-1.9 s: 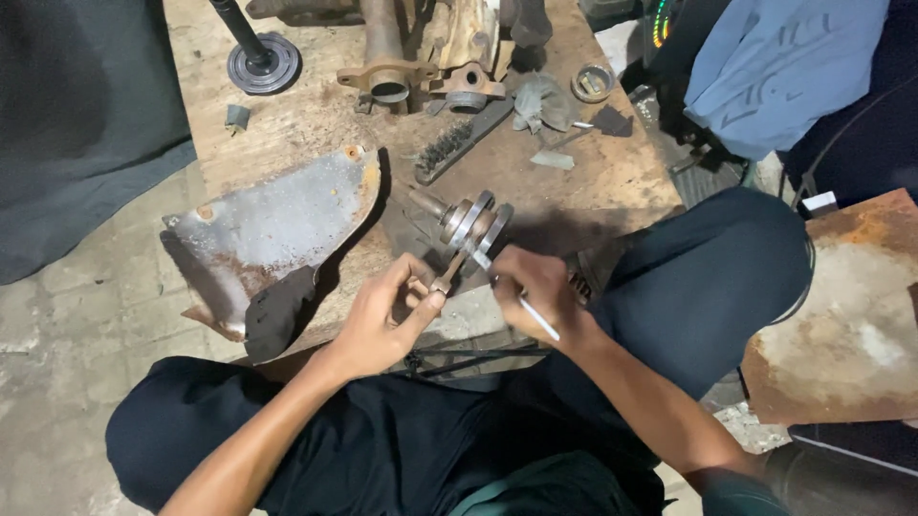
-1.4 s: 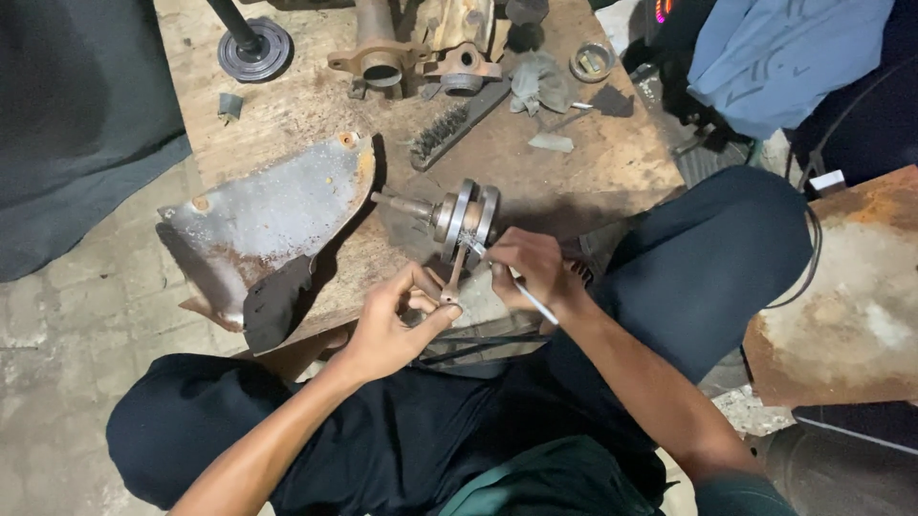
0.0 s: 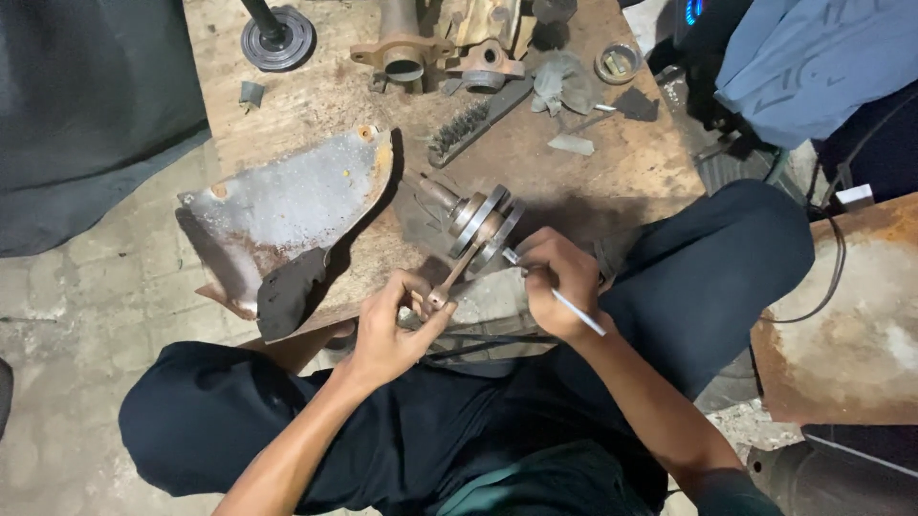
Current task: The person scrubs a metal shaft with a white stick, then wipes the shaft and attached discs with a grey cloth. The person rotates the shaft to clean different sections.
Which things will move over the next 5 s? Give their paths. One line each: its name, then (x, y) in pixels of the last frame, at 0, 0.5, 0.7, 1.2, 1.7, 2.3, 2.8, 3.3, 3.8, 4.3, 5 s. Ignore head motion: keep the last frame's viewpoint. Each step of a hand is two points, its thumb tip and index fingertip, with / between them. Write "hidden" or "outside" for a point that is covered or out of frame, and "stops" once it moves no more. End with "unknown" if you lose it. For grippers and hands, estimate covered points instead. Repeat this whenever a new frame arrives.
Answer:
white stick: (555, 294) (516, 321) (541, 302) (528, 324) (547, 288) (529, 304) (531, 315) (539, 311) (545, 305) (532, 318) (538, 317)
left hand: (448, 303)/(432, 304) (449, 294)/(440, 293) (456, 292)/(447, 291) (454, 299)/(440, 289) (445, 299)/(437, 294) (435, 298)/(440, 292) (439, 294)/(443, 289) (440, 303)/(444, 294) (447, 307)/(437, 306) (452, 292)/(444, 290) (462, 303)/(451, 302)
right hand: (535, 254)/(522, 271) (487, 286)/(478, 306) (508, 264)/(508, 271) (497, 281)/(493, 307) (523, 251)/(511, 269) (483, 272)/(478, 288) (496, 281)/(487, 301) (499, 288)/(493, 306) (517, 269)/(515, 288) (501, 270)/(493, 295) (501, 277)/(497, 300)

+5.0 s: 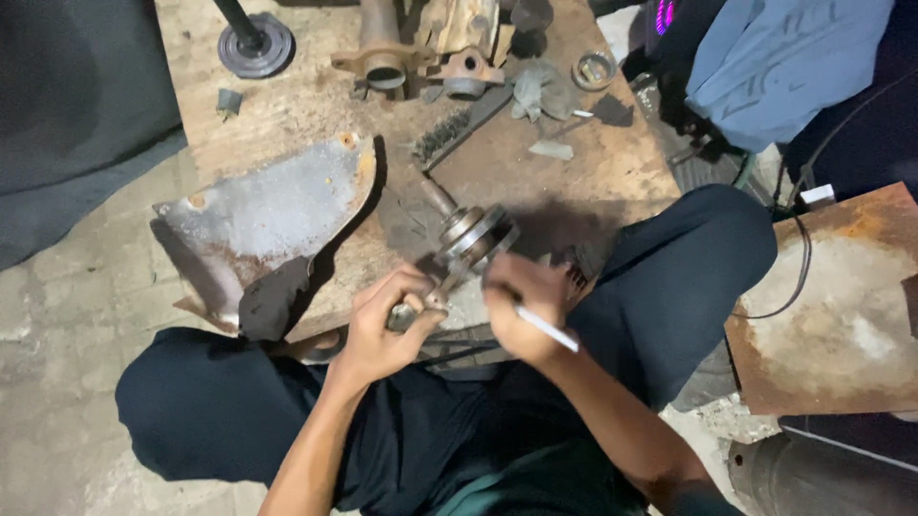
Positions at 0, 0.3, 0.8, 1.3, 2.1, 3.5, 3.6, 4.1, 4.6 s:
white stick: (526, 315) (551, 286) (522, 324) (546, 286) (540, 284) (528, 307) (543, 289) (538, 313) (537, 315)
left hand: (452, 303)/(440, 302) (451, 298)/(440, 297) (451, 298)/(441, 299) (446, 307)/(436, 308) (454, 315)/(438, 315) (460, 324)/(446, 325) (459, 320)/(449, 322) (473, 328)/(460, 327) (464, 325)/(450, 326)
right hand: (490, 276)/(486, 299) (523, 251)/(519, 275) (495, 282)/(481, 299) (525, 251)/(513, 267) (526, 255)/(513, 271) (509, 275)/(487, 294) (516, 261)/(507, 276) (517, 269)/(505, 295) (518, 272)/(508, 299)

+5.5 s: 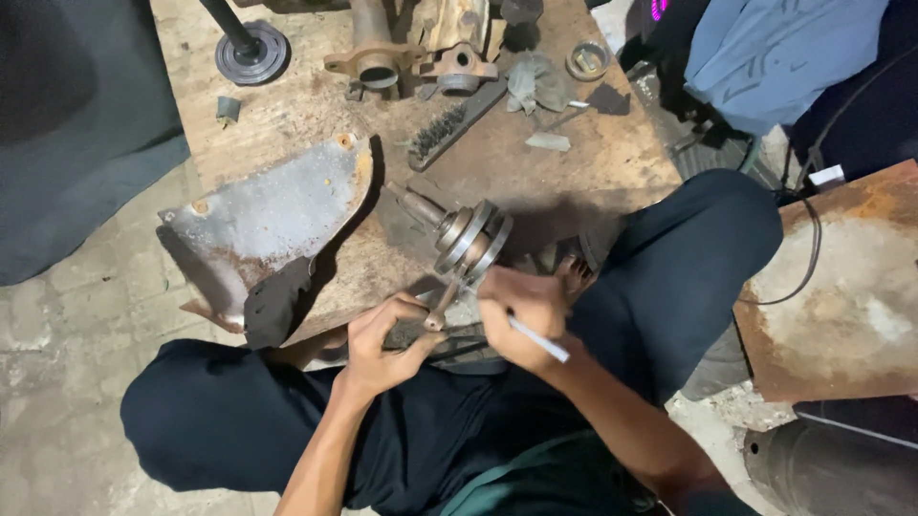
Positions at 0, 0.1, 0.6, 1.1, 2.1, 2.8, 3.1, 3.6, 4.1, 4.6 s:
white stick: (515, 322) (533, 287) (540, 283) (515, 355) (523, 322) (527, 306) (525, 306) (523, 325) (515, 269) (521, 298)
left hand: (455, 328)/(440, 328) (457, 324)/(442, 325) (455, 321)/(440, 321) (449, 313)/(437, 310) (458, 317)/(442, 313) (454, 320)/(441, 320) (451, 318)/(438, 318) (458, 314)/(444, 312) stops
right hand: (488, 284)/(482, 308) (502, 259)/(497, 272) (515, 252)/(505, 271) (469, 311)/(472, 341) (496, 275)/(489, 301) (497, 266)/(500, 293) (496, 267)/(503, 296) (489, 282)/(495, 314) (486, 239)/(479, 246) (486, 265)/(472, 284)

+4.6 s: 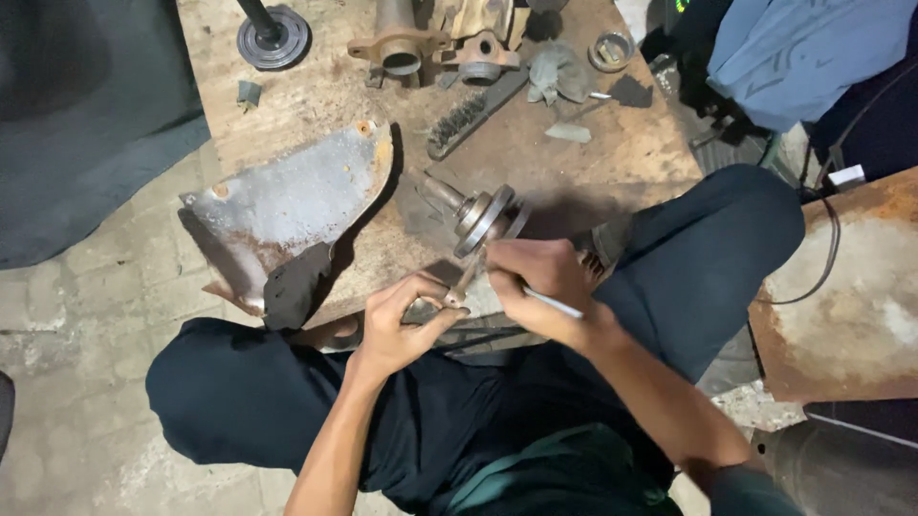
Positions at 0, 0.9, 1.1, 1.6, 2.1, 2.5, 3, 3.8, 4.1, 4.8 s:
metal crankshaft with discs and connecting rod: (489, 222) (498, 219) (499, 219) (503, 228) (504, 212) (497, 205) (504, 201) (500, 201) (499, 197) (489, 202)
white stick: (534, 294) (573, 320) (558, 277) (725, 229) (553, 183) (559, 153) stops
grey cloth: (558, 75) (558, 75) (558, 75) (558, 75) (558, 75) (558, 75) (572, 13) (549, 172) (441, 221) (530, 171)
left hand: (467, 304)/(456, 303) (477, 304)/(466, 300) (473, 304)/(463, 298) (468, 287)/(455, 284) (437, 224)/(432, 228) (437, 221)/(426, 226) (435, 227)/(430, 230) (434, 229)/(429, 217) (426, 225)/(430, 212) (440, 227)/(433, 209)
right hand: (498, 260)/(483, 278) (526, 273)/(515, 298) (535, 243)/(525, 267) (694, 193)/(651, 193) (539, 194)/(535, 176) (556, 97)/(564, 95) outside/(592, 7) (549, 151)/(552, 159) (445, 246)/(449, 234) (566, 147)/(572, 126)

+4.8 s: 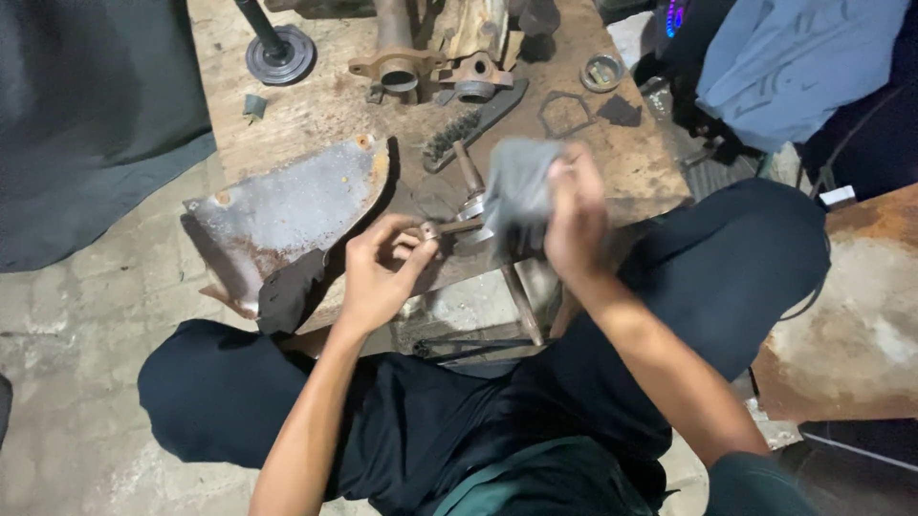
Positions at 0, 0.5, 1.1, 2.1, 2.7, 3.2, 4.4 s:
metal crankshaft with discs and connecting rod: (482, 219) (505, 207) (498, 210) (511, 218) (511, 218) (511, 218) (503, 221)
grey cloth: (522, 191) (569, 143) (556, 145) (637, 128) (694, 148) (641, 184) (502, 216)
thin silver metal tool: hidden (535, 221) (523, 220) (432, 167) (369, 160) (368, 144) (368, 144)
left hand: (435, 243)/(428, 225) (450, 254)/(447, 236) (451, 261)/(447, 239) (398, 173)/(396, 186) (384, 144)/(375, 133) (456, 283)/(446, 230) (454, 232)/(447, 228)
right hand: (557, 169)/(564, 148) (608, 124)/(571, 98) (594, 129)/(561, 108) (793, 88)/(798, 55) (764, 84)/(740, 83) (677, 105)/(653, 104) (487, 213)/(492, 188)

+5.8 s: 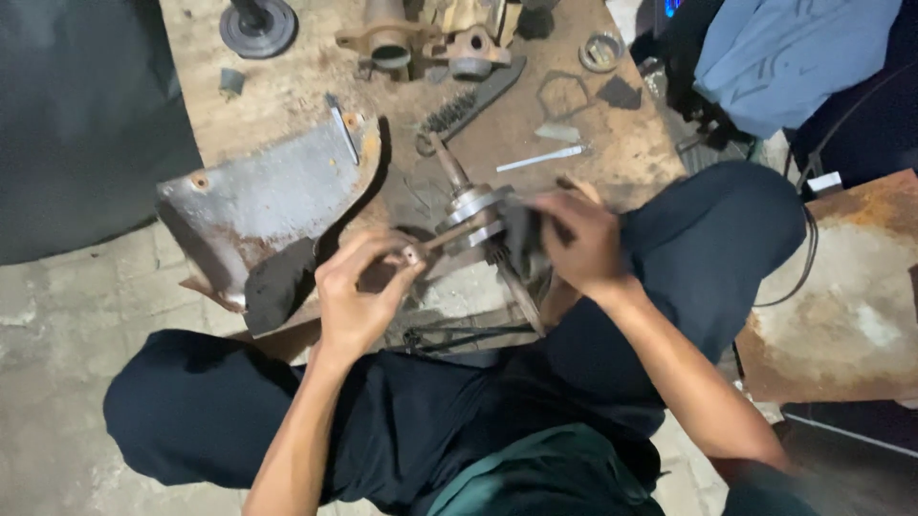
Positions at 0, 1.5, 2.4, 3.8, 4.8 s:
metal crankshaft with discs and connecting rod: (480, 216) (473, 221) (471, 221) (475, 228) (473, 236)
grey cloth: (525, 229) (478, 222) (466, 226) (518, 232) (523, 215)
left hand: (424, 259)/(413, 251) (416, 272)/(405, 268) (412, 270)/(401, 265) (418, 274)/(410, 278) (418, 287)/(415, 282)
right hand: (538, 214)/(524, 204) (471, 263)/(463, 264) (454, 270)/(438, 273) (480, 248)/(498, 216) (476, 262)/(495, 231)

